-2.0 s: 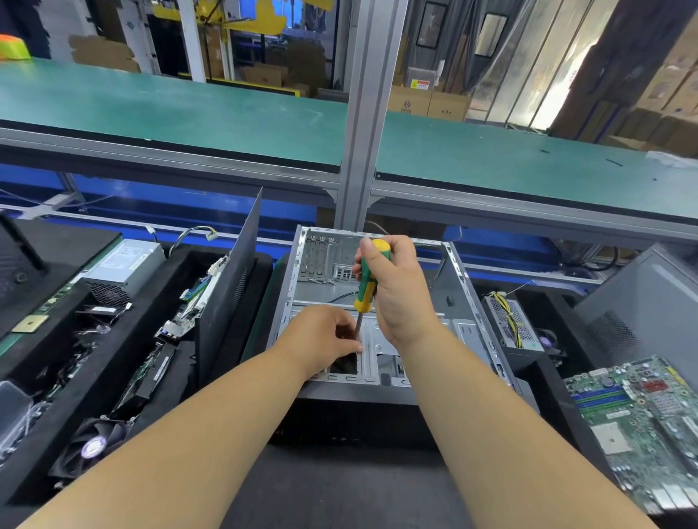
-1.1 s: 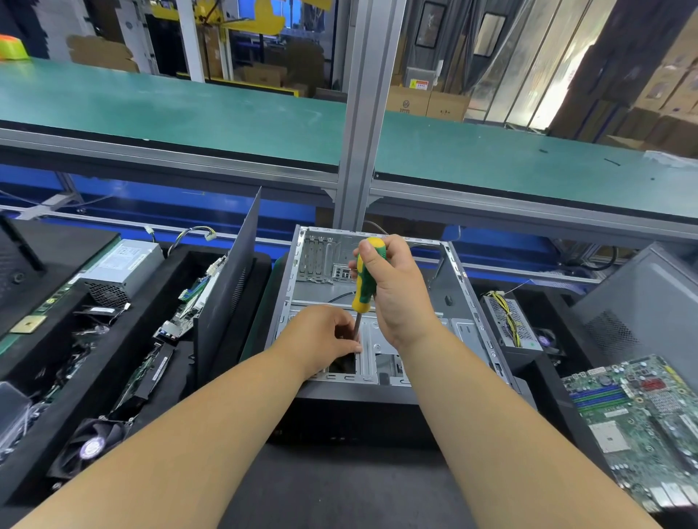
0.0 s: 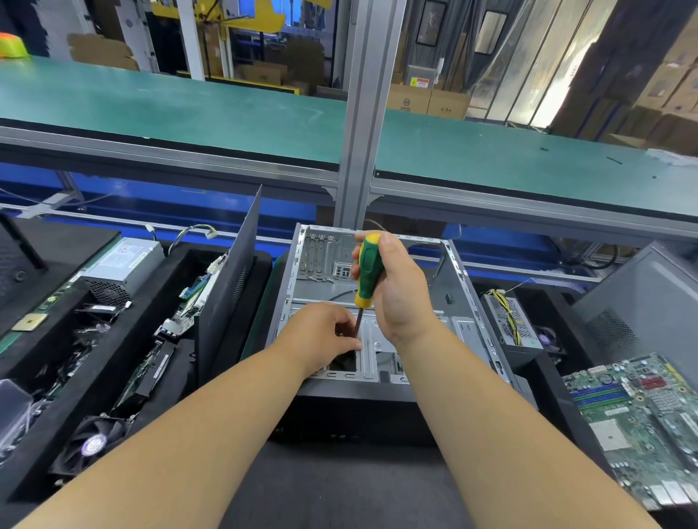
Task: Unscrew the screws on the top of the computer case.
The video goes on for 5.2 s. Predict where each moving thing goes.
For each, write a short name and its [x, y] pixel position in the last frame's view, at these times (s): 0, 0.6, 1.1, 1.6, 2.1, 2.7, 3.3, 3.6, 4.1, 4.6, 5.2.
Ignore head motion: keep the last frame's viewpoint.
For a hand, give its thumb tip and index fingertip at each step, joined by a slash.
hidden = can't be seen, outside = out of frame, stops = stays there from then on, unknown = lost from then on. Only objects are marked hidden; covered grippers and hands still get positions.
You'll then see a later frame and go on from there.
right hand: [380, 236]/[355, 240] [386, 240]/[364, 244] [384, 239]/[361, 246] [371, 238]/[353, 241] [367, 236]/[365, 241] [377, 238]/[359, 241] [391, 235]/[357, 239] [363, 244]/[365, 247] [381, 240]/[362, 243] [380, 233]/[359, 249] [389, 235]/[362, 236]

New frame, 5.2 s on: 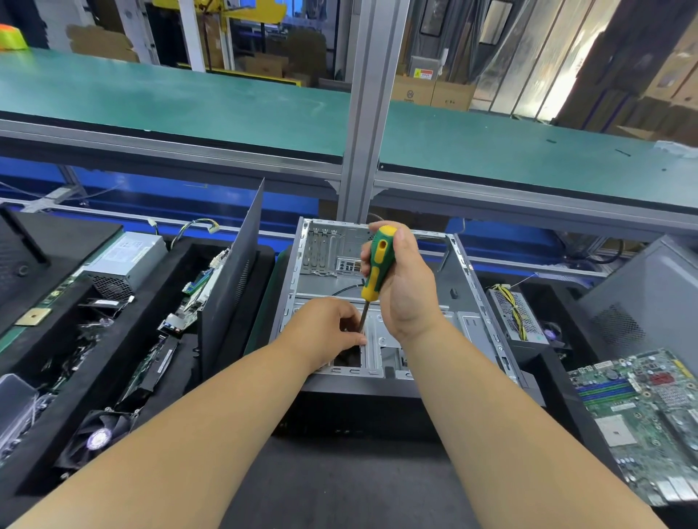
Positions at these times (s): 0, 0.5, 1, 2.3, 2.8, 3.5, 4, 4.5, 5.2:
right hand: [396, 229]/[368, 230] [395, 226]/[357, 233] [378, 231]/[367, 238] [409, 234]/[382, 244] [387, 234]/[357, 231] [401, 231]/[360, 245] [374, 242]/[372, 246] [376, 266]/[383, 235] [377, 265]/[387, 220]

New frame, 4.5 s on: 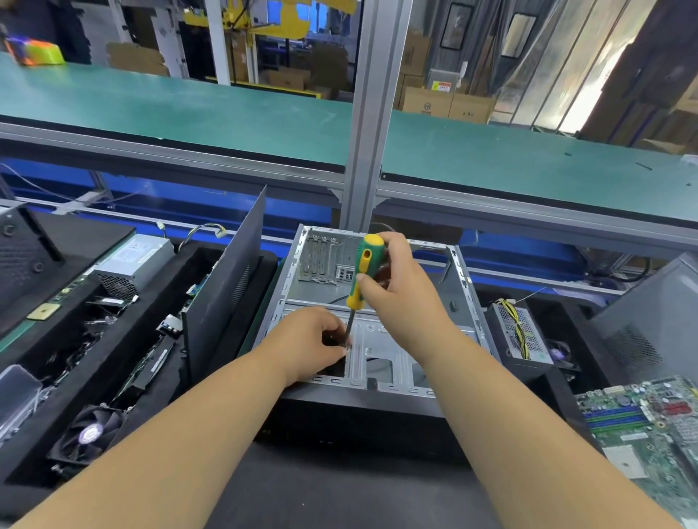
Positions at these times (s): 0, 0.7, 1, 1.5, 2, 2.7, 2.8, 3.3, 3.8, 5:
green and yellow screwdriver: [362, 280] [371, 281] [398, 260] [441, 268] [536, 308] [612, 378] [614, 371] [538, 250] [357, 237] [287, 256]
left hand: [347, 348]/[348, 345] [352, 340]/[340, 340] [347, 319]/[347, 321] [403, 276]/[406, 268] [494, 296]/[493, 291] [512, 303]/[519, 304] [513, 306]/[520, 306] [404, 291]/[408, 290] [289, 314]/[293, 290] [289, 309]/[290, 305]
right hand: [359, 274]/[366, 243] [360, 273]/[369, 228] [393, 246]/[409, 208] [415, 275]/[411, 252] [500, 301]/[502, 295] [588, 344]/[593, 353] [595, 346]/[595, 343] [526, 244]/[535, 225] [354, 222]/[354, 199] [281, 241]/[277, 224]

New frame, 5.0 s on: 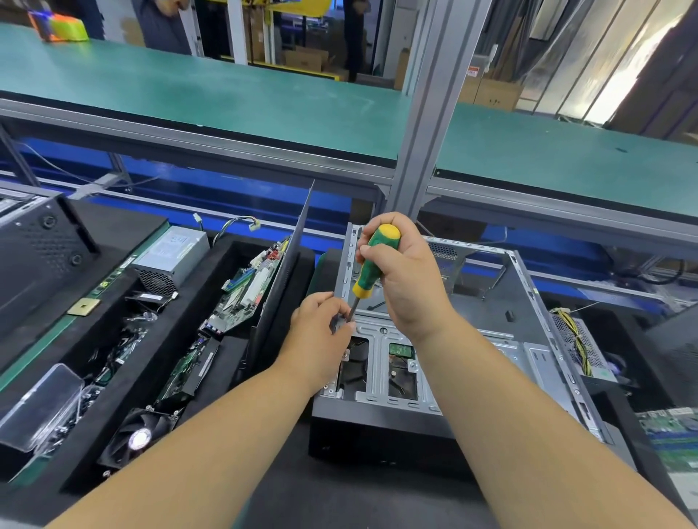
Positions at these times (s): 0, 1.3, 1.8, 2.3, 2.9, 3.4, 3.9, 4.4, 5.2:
green and yellow screwdriver: [371, 270] [365, 262] [364, 263] [362, 261] [364, 264] [362, 261] [359, 261] [362, 267] [367, 267]
left hand: [352, 320]/[355, 317] [354, 305]/[359, 310] stops
right hand: [363, 253]/[362, 235] [371, 214]/[353, 223] [369, 212]/[363, 225] [372, 208]/[347, 222] [365, 220]/[356, 227] [376, 215]/[349, 225] [375, 207]/[350, 225] [356, 224]/[351, 228] [366, 218]/[362, 224]

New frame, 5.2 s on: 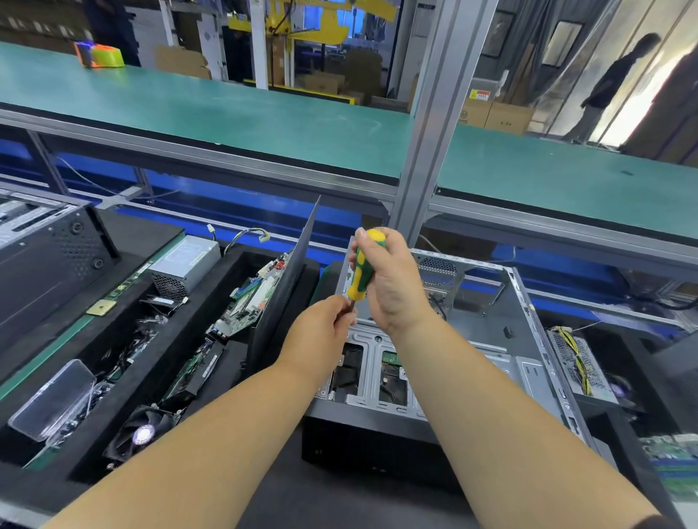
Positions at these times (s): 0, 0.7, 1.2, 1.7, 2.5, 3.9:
right hand: [360, 230]/[358, 236] [373, 234]/[348, 239] [377, 217]/[357, 236] [371, 226]/[355, 231] [358, 237]/[351, 240] [351, 250]/[363, 229]

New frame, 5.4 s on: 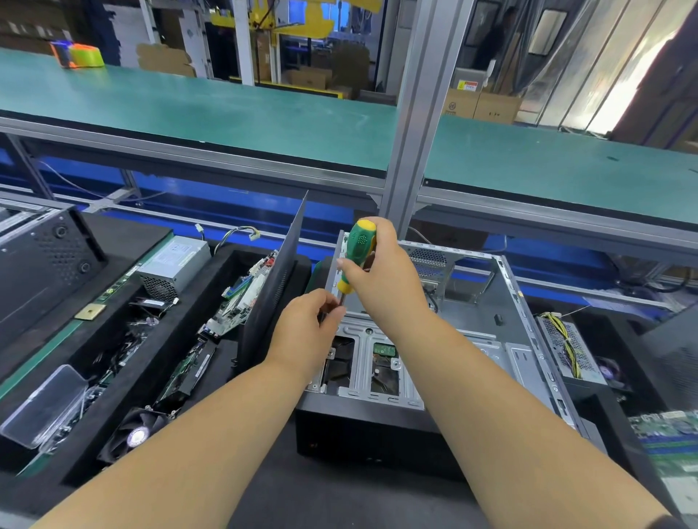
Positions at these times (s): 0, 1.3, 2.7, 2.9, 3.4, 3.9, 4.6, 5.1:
green and yellow screwdriver: [353, 262] [399, 261] outside outside [479, 266] [373, 288] [342, 293] [345, 275]
left hand: [339, 307]/[340, 309] [339, 317]/[341, 308] [642, 392]/[644, 391] [598, 361]/[601, 365] [380, 333]/[384, 320] [333, 365]/[332, 346] [335, 358]/[331, 339] [346, 295]/[357, 284]
right hand: [338, 256]/[357, 225] [389, 249]/[416, 220] outside outside [472, 256]/[499, 232] [358, 281]/[380, 252] [334, 301]/[338, 243] [321, 267]/[326, 252]

